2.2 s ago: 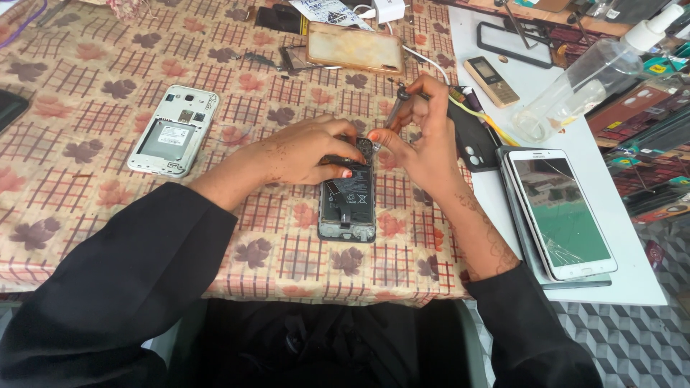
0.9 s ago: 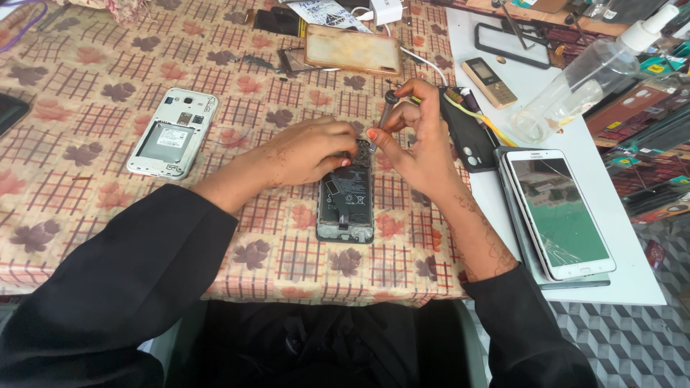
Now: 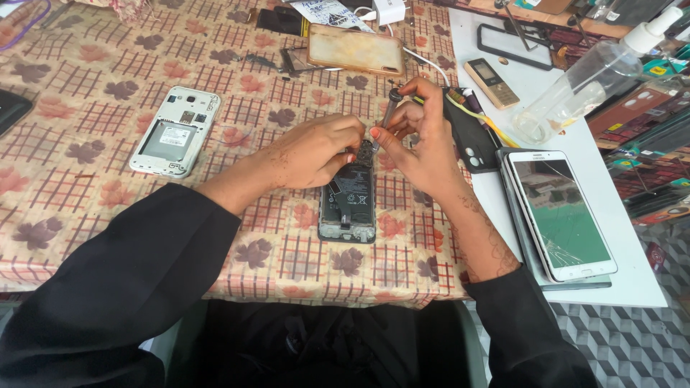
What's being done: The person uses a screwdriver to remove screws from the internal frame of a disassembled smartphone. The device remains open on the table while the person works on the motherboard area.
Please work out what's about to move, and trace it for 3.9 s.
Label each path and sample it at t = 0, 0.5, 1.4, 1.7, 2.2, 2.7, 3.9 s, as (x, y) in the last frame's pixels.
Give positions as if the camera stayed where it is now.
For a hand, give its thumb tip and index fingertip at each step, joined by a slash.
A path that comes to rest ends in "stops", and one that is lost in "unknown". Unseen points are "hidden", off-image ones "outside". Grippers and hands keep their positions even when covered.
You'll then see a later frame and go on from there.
silver precision screwdriver: (387, 116) (388, 114) (388, 115) (388, 115) (386, 117) (384, 120) (411, 108)
left hand: (349, 160)/(350, 153) (346, 129)/(348, 125) (345, 161)/(347, 155) (346, 161)/(347, 154) (349, 164)/(349, 149) (347, 168)/(346, 157) (330, 208)/(357, 146)
right hand: (375, 130)/(404, 90) (377, 130)/(404, 90) (378, 130)/(405, 90) (377, 132)/(404, 90) (391, 132)/(405, 89) (378, 133)/(400, 91) (407, 108)/(439, 77)

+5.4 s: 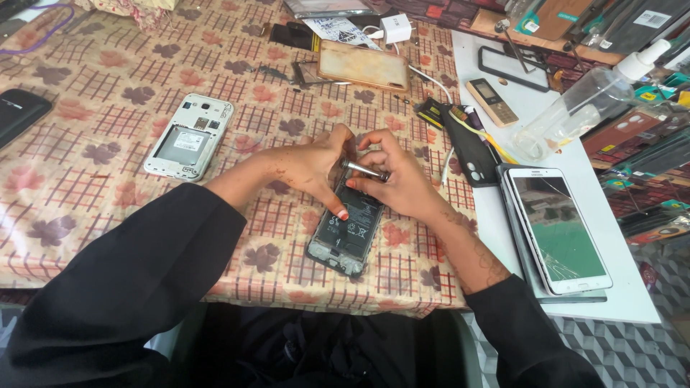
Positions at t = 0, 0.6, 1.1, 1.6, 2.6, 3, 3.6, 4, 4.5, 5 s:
silver precision screwdriver: (364, 169) (372, 156) (370, 159) (369, 160) (366, 155) (389, 129) (370, 146) (371, 146) (369, 148) (354, 150)
right hand: (353, 185)/(362, 149) (354, 175)/(361, 142) (354, 184)/(361, 148) (354, 188)/(360, 150) (350, 181)/(360, 152) (385, 135)/(386, 121) (377, 143)/(392, 118) (379, 144)/(394, 121) (372, 147)/(389, 121) (354, 162)/(369, 128)

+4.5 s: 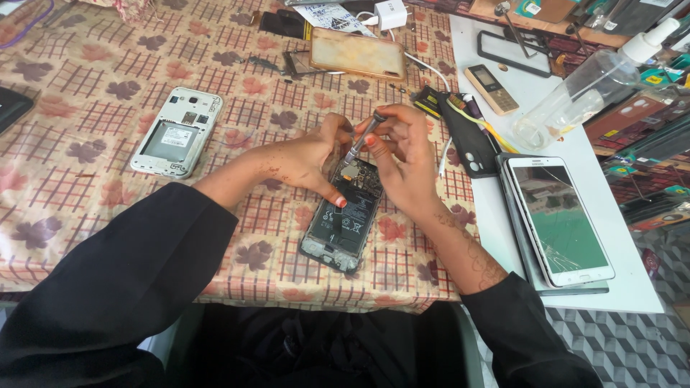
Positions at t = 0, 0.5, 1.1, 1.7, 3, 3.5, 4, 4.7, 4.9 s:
silver precision screwdriver: (362, 140) (346, 142) (345, 138) (352, 133) (349, 136) (348, 137) stops
opened smartphone with black battery: (343, 213) (342, 212) (348, 206) (352, 206) stops
left hand: (342, 207)/(347, 129) (342, 207)/(348, 129) (345, 202)/(350, 136) (347, 209)/(341, 121) (329, 224)/(346, 133) (330, 224)/(344, 128) (326, 211)/(356, 142) (325, 210)/(342, 161) (328, 211)/(351, 157)
right hand: (366, 138)/(383, 111) (347, 155)/(362, 119) (338, 159)/(359, 118) (345, 151)/(366, 104) (344, 153)/(372, 96) (342, 157)/(359, 104) (340, 163)/(360, 108) (344, 156)/(362, 104) (339, 160)/(357, 109)

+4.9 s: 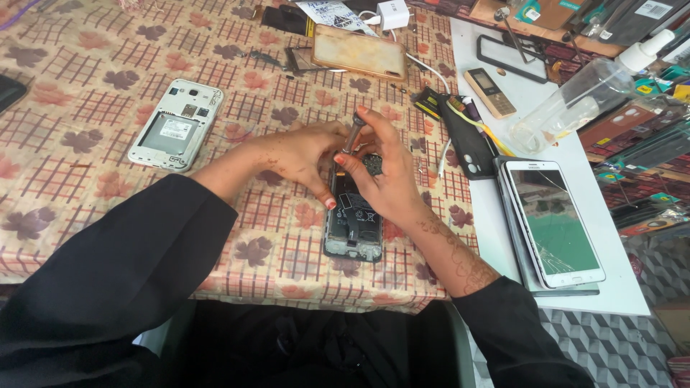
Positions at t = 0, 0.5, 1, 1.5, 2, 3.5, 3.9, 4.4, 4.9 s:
silver precision screwdriver: (349, 140) (348, 139) (350, 140) (358, 135) (361, 134) (366, 122) (366, 120) (367, 120) (387, 114)
left hand: (327, 209)/(351, 156) (340, 209)/(357, 149) (340, 209)/(350, 155) (337, 182)/(347, 156) (330, 172)/(330, 159) (322, 180)/(320, 166) (321, 182)/(319, 165) (321, 175)/(317, 159) (337, 185)/(335, 147)
right hand: (340, 158)/(361, 107) (342, 154)/(360, 106) (349, 155)/(363, 108) (354, 150)/(378, 101) (357, 149)/(379, 103) (352, 147)/(379, 87) (350, 147)/(381, 84) (352, 145)/(381, 86) (364, 134)/(414, 85)

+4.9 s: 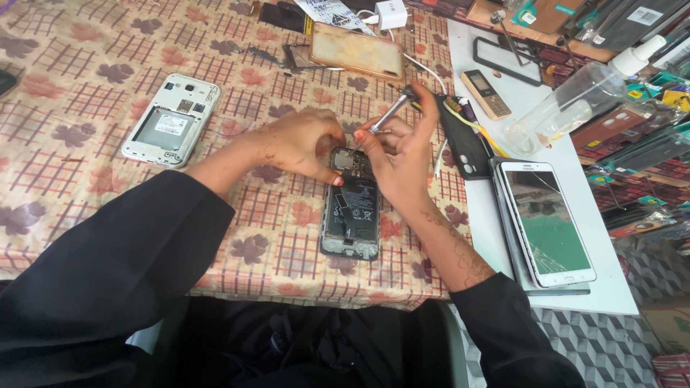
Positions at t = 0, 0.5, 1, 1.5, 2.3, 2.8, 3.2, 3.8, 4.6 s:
silver precision screwdriver: (387, 114) (373, 120) (370, 120) (362, 119) (358, 119) (357, 120) (357, 121) (357, 121) (372, 119)
left hand: (335, 184)/(334, 146) (337, 193)/(330, 151) (338, 194)/(329, 152) (337, 193)/(330, 151) (337, 194)/(323, 153) (337, 194)/(322, 154) (336, 193)/(321, 154) (329, 156)/(332, 145) (325, 164)/(337, 139)
right hand: (363, 134)/(415, 86) (354, 136)/(395, 96) (351, 137)/(391, 94) (345, 138)/(381, 90) (352, 134)/(377, 87) (347, 137)/(375, 91) (346, 139)/(373, 94) (344, 137)/(374, 90) (363, 130)/(396, 85)

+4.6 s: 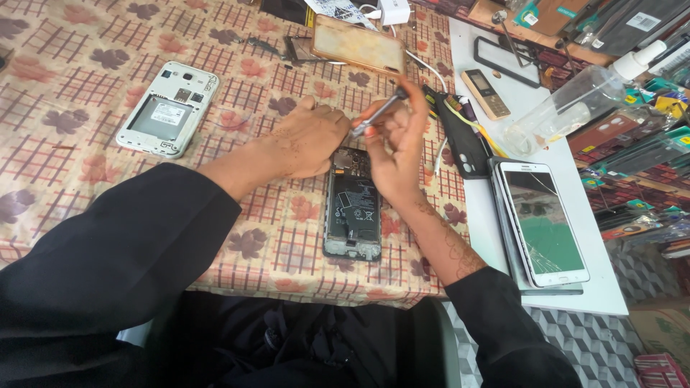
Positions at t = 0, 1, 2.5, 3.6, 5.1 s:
silver precision screwdriver: (376, 114) (397, 115) (394, 115) (388, 113) (396, 111)
left hand: (325, 159)/(338, 133) (326, 158)/(350, 145) (315, 145)/(309, 134) (352, 198)/(357, 137) (331, 246)/(374, 155)
right hand: (366, 125)/(402, 80) (402, 123)/(417, 76) (396, 124)/(411, 73) (384, 118)/(401, 80) (386, 119)/(414, 75)

